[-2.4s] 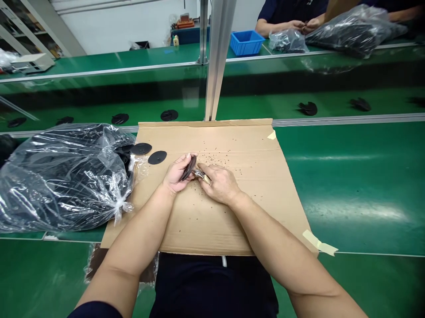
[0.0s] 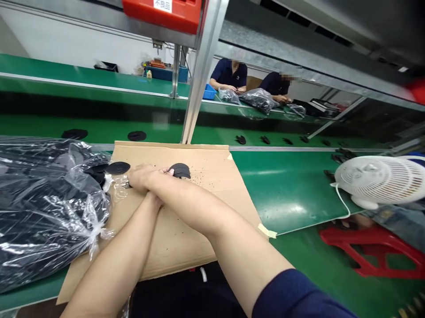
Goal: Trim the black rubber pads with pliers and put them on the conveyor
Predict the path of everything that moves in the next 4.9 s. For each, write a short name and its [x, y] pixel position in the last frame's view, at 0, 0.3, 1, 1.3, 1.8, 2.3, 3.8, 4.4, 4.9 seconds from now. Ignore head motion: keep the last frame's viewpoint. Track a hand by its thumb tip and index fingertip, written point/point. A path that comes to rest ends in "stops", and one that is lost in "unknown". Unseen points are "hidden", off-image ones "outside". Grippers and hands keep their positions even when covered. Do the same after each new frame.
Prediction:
small cutting pliers: hidden [146, 157] [200, 178] [199, 174] [195, 176] [201, 176] [201, 178] [207, 163] [228, 137]
curved black part with stem: [179, 170] [176, 171] [167, 172] [166, 175] [169, 177] [171, 179] [155, 127] [163, 138] [163, 138]
oval black rubber pad: hidden [138, 157] [179, 175] [178, 176] [177, 177] [178, 179] [156, 127] [163, 138] [163, 138]
curved black part with stem: [241, 140] [241, 140] [241, 140] [241, 140] [241, 140] [241, 140] [241, 140] [241, 140] [234, 135]
right hand: [130, 181]/[132, 183] [148, 163]/[145, 163] [192, 172]/[190, 173] [189, 176]/[189, 175] [186, 178]/[186, 175] [188, 177]/[190, 174] [196, 174]/[195, 171] [204, 160]/[203, 157] [227, 141]/[228, 142]

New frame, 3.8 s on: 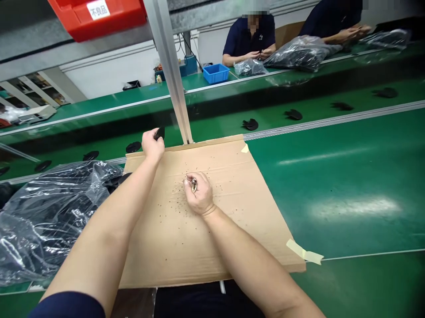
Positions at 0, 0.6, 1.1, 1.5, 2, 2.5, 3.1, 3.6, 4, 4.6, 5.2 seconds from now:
small cutting pliers: [193, 185] [202, 165] [240, 125] [240, 122] [190, 190] [191, 191] [186, 186] [187, 186] [188, 186] [187, 190] [182, 196]
curved black part with stem: [159, 133] [167, 142] stops
oval black rubber pad: [159, 133] [167, 142] stops
curved black part with stem: [250, 125] [250, 125] [244, 123] [242, 119] [161, 186] [156, 179] [157, 181] [157, 182] [157, 180] [157, 188] [159, 193]
left hand: [163, 141]/[160, 132] [172, 176]/[167, 171] [176, 185]/[173, 179] [177, 185]/[175, 179] [170, 179]/[182, 184] [166, 179]/[166, 176] [167, 181]/[167, 180] [167, 182]/[167, 181] [167, 179]/[165, 180] [165, 177]/[166, 173] [169, 182]/[172, 177]
right hand: [186, 181]/[186, 176] [197, 163]/[197, 159] [240, 129]/[241, 131] [240, 129]/[240, 127] [181, 198]/[176, 188] [181, 193]/[187, 176] [183, 189]/[182, 176] [190, 188]/[183, 176] [191, 189]/[184, 177] [188, 194]/[181, 180] [186, 201]/[177, 187]

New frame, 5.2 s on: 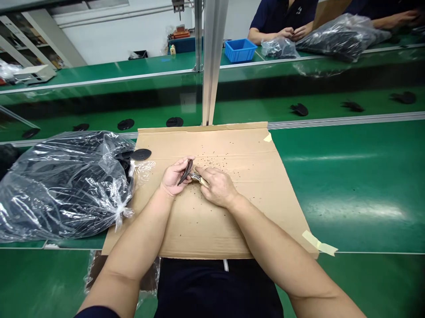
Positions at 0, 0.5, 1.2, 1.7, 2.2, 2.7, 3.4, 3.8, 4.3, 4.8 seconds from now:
small cutting pliers: [200, 178] [200, 180] [200, 179] [224, 160] [139, 152] [146, 144] [212, 162] [213, 161] [211, 162] [204, 171]
curved black part with stem: [185, 171] [187, 173] [188, 172] [191, 157] hidden hidden [189, 163] [188, 164] [189, 163] [190, 167]
oval black rubber pad: [140, 155] [140, 155] [140, 155] [140, 155] [135, 155] [143, 147] [194, 161] [194, 165] [190, 163] [190, 167]
left hand: [189, 163]/[192, 158] [192, 164]/[194, 160] [192, 163]/[194, 160] [187, 155]/[184, 156] unknown
right hand: [204, 184]/[195, 169] [205, 184]/[196, 171] [205, 184]/[196, 173] [217, 160]/[206, 159] [140, 157]/[140, 152] [147, 148]/[146, 144] [201, 161]/[204, 160] [198, 163]/[203, 159] [198, 164]/[199, 159] [195, 170]/[192, 167]

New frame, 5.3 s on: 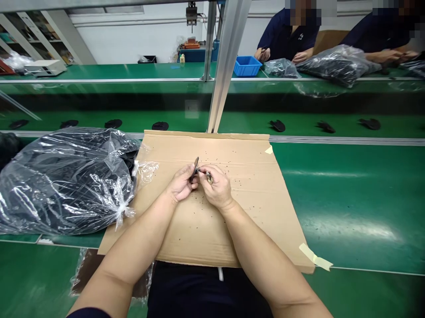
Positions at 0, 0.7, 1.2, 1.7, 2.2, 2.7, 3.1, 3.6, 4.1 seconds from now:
small cutting pliers: [209, 177] [214, 143] [178, 127] [261, 123] [272, 122] [228, 169] [233, 170] [215, 174] [215, 177]
curved black part with stem: [194, 170] [199, 143] [193, 122] [190, 125] stops
oval black rubber pad: [194, 170] [199, 143] [193, 122] [190, 125] stops
curved black part with stem: [277, 126] [277, 126] [277, 126] [273, 126] [270, 126] [201, 156] [189, 164] [195, 167] [196, 168]
left hand: [195, 164]/[198, 166] [192, 160]/[185, 158] [194, 162]/[188, 159] [198, 166]/[192, 162] [199, 166]/[194, 163] [186, 156]/[199, 166] [192, 162]/[191, 157] [197, 165]/[195, 160] [198, 166]/[195, 160]
right hand: [201, 172]/[197, 170] [204, 144]/[204, 142] [183, 130]/[183, 128] [259, 129]/[260, 126] [267, 131]/[271, 129] [218, 171]/[214, 162] [220, 167]/[225, 161] [209, 174]/[212, 168] [211, 176]/[211, 169]

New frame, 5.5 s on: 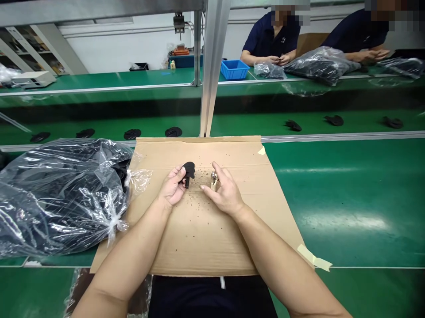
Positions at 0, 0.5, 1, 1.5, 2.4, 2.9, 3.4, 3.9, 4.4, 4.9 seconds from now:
small cutting pliers: [214, 180] [201, 186] [198, 189] [197, 189] [139, 168] [128, 169] [172, 152] [217, 171] stops
curved black part with stem: [188, 171] [185, 177] [185, 181] [185, 181] [183, 168] [181, 161] [182, 175] [182, 170] [183, 170] [187, 175]
oval black rubber pad: hidden hidden hidden hidden hidden [122, 168] [152, 161] [199, 172] [199, 171] [198, 176]
right hand: [203, 185]/[211, 160] [198, 190]/[195, 176] [197, 193]/[194, 183] [200, 193]/[194, 185] [140, 176]/[141, 173] [121, 177]/[126, 173] [158, 161]/[164, 153] [204, 173]/[209, 170] [202, 176]/[205, 172] [205, 176]/[205, 171]

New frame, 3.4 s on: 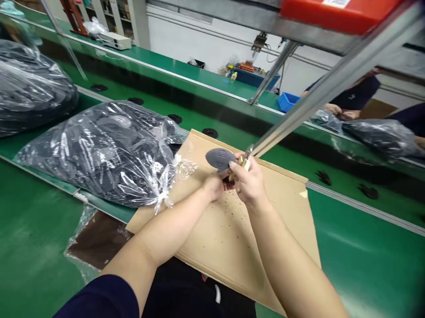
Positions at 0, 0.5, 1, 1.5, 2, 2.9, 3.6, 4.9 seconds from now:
small cutting pliers: [246, 161] [267, 195] [261, 194] [266, 196] [263, 195] [266, 197] [264, 198] [281, 201]
curved black part with stem: [228, 181] [245, 180] [253, 183] [253, 189] [257, 191] [262, 192] [264, 191] [264, 137]
oval black rubber pad: [220, 159] [255, 188] [264, 190] [263, 194] [264, 194] [262, 192] [264, 191] [264, 137]
left hand: [231, 168]/[233, 171] [246, 186]/[240, 178] [249, 191]/[241, 175] [250, 191]/[243, 183] [251, 192]/[246, 184] [244, 187]/[244, 183] [250, 190]/[241, 179] [245, 143]/[251, 128]
right hand: [230, 162]/[234, 157] [255, 191]/[257, 189] [250, 192]/[252, 189] [255, 194]/[254, 189] [252, 194]/[253, 189] [254, 195]/[255, 188] [253, 195]/[255, 188] [274, 194]/[275, 190]

